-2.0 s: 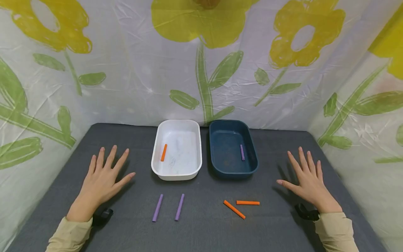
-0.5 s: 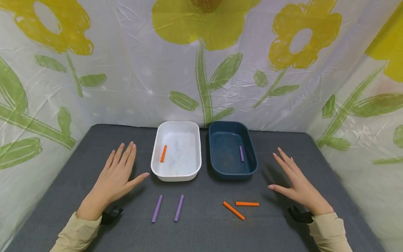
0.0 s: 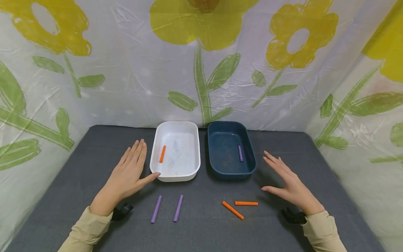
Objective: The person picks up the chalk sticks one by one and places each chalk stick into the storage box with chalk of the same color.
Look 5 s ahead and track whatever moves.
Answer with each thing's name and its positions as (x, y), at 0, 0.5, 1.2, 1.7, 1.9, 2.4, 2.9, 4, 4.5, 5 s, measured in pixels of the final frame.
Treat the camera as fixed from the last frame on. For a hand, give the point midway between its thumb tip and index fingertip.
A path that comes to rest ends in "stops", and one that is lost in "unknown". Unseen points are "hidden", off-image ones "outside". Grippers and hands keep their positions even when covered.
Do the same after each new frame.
orange chalk stick: (246, 203) (246, 203) (246, 203) (246, 203) (246, 203) (246, 203) (246, 203) (238, 198) (241, 200) (241, 202)
right hand: (260, 174) (250, 184) (246, 192) (245, 197) (246, 200) (241, 203) (236, 201) (229, 195) (232, 197) (236, 201)

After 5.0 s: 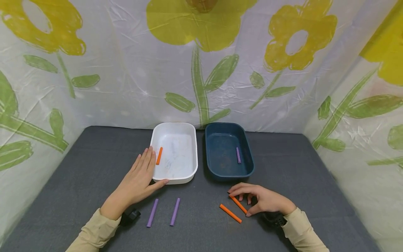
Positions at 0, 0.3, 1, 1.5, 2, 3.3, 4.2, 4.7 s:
orange chalk stick: (239, 204) (238, 206) (231, 196) (220, 182) (210, 163) (180, 138) (175, 137) (174, 144)
right hand: (234, 204) (233, 204) (228, 194) (217, 181) (207, 163) (176, 138) (171, 136) (169, 144)

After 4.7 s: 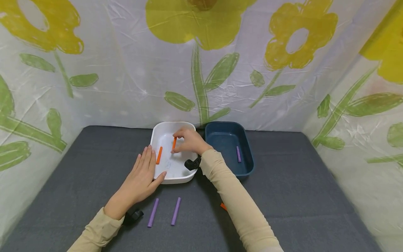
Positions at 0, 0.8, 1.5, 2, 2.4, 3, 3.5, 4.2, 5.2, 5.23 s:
orange chalk stick: (174, 143) (175, 155) stops
right hand: (169, 144) (169, 157) (168, 159) (169, 158) (164, 153) (164, 144) (168, 148) (198, 172) (224, 204) (224, 205)

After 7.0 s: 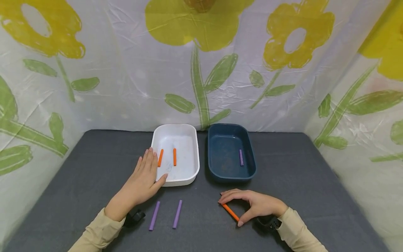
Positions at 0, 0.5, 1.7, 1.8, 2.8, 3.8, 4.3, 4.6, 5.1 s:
orange chalk stick: (231, 213) (229, 211) (211, 172) (209, 167) (190, 138) (185, 144) (185, 145) (184, 145) hidden
right hand: (226, 212) (224, 210) (206, 171) (204, 167) (184, 138) (179, 143) (179, 146) (178, 148) (180, 152)

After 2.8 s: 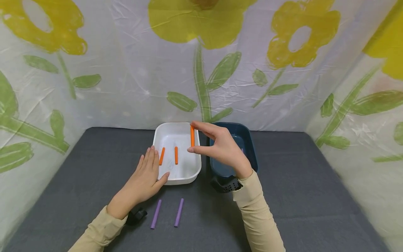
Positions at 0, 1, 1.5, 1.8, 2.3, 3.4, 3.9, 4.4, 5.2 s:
orange chalk stick: (193, 137) (187, 143) (187, 144) (186, 144) hidden hidden (193, 157) stops
right hand: (186, 137) (181, 142) (180, 144) (179, 146) (182, 151) (185, 156) (176, 151) (175, 143) (178, 135)

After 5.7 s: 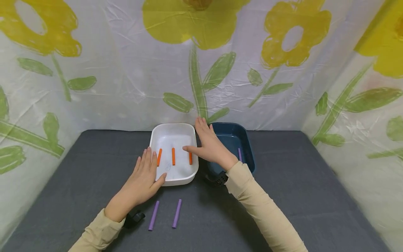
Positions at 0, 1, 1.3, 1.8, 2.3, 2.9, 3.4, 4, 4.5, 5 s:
right hand: (186, 132) (243, 147) (246, 155) (243, 161) (247, 160) (250, 159) stops

